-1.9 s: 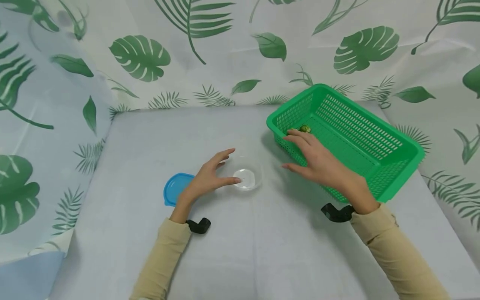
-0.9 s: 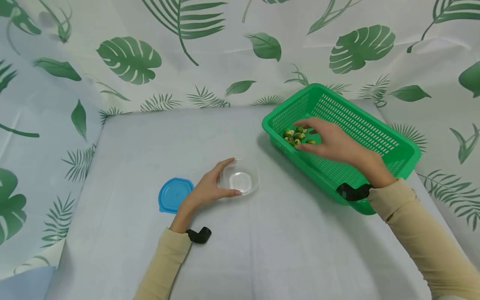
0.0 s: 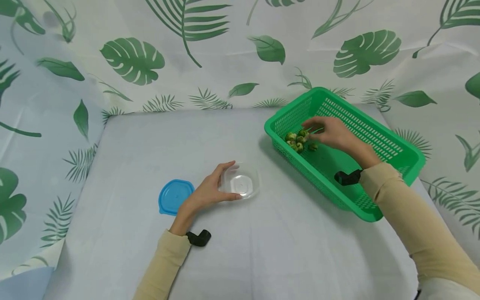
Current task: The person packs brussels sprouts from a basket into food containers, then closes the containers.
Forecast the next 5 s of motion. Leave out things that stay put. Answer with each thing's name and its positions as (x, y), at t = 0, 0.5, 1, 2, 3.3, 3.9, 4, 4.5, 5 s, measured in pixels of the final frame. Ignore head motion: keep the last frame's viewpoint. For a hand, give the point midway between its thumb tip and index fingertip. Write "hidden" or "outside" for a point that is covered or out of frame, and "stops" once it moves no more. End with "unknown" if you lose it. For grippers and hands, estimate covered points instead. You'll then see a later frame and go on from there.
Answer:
green brussels sprout: (304, 133) (304, 133) (303, 134) (304, 132) (304, 129) (303, 130) (302, 131) (297, 133) (285, 140)
right hand: (313, 132) (313, 130) (311, 131) (309, 130) (310, 128) (310, 130) (310, 131) (304, 132) (293, 141)

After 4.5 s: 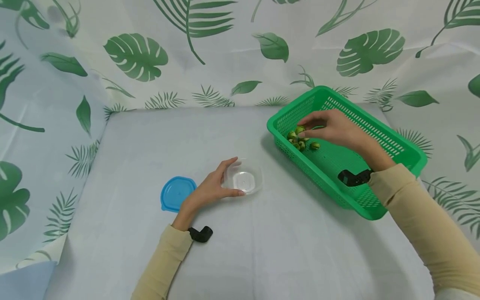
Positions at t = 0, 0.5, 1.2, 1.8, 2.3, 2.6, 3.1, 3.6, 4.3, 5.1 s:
green brussels sprout: (300, 131) (289, 137) (271, 151) (258, 160) (248, 164) (243, 168) (238, 173) stops
right hand: (307, 131) (296, 139) (278, 152) (267, 160) (257, 165) (251, 169) (245, 174) (242, 173) (242, 174) (247, 174)

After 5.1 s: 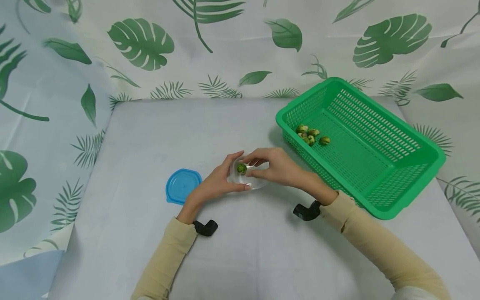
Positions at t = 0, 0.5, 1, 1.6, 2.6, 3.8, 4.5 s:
right hand: (254, 169) (264, 166) (283, 157) (309, 131) (313, 124) (308, 127) (308, 127)

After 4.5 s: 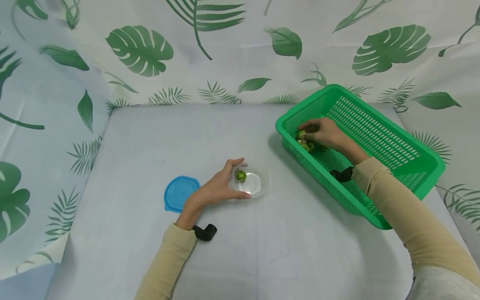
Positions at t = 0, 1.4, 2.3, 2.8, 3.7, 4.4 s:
green brussels sprout: (301, 134) (306, 133) (305, 134) (300, 139) (281, 155) (268, 164)
right hand: (308, 133) (314, 131) (313, 130) (307, 136) (290, 154) (276, 164)

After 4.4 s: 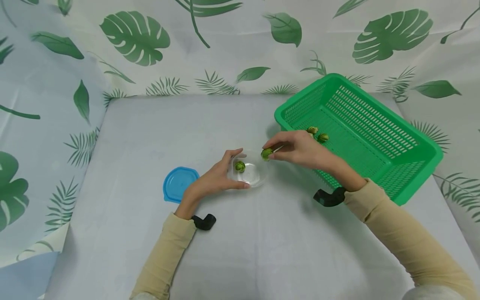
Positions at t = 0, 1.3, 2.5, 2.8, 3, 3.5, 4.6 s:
green brussels sprout: (267, 153) (251, 171) (241, 174) stops
right hand: (275, 154) (260, 173) (248, 176) (247, 176) (247, 176) (247, 176) (252, 173)

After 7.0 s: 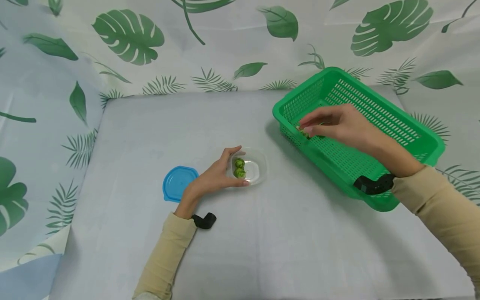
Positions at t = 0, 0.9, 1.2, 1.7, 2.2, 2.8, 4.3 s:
right hand: (311, 128) (323, 123) (325, 126) stops

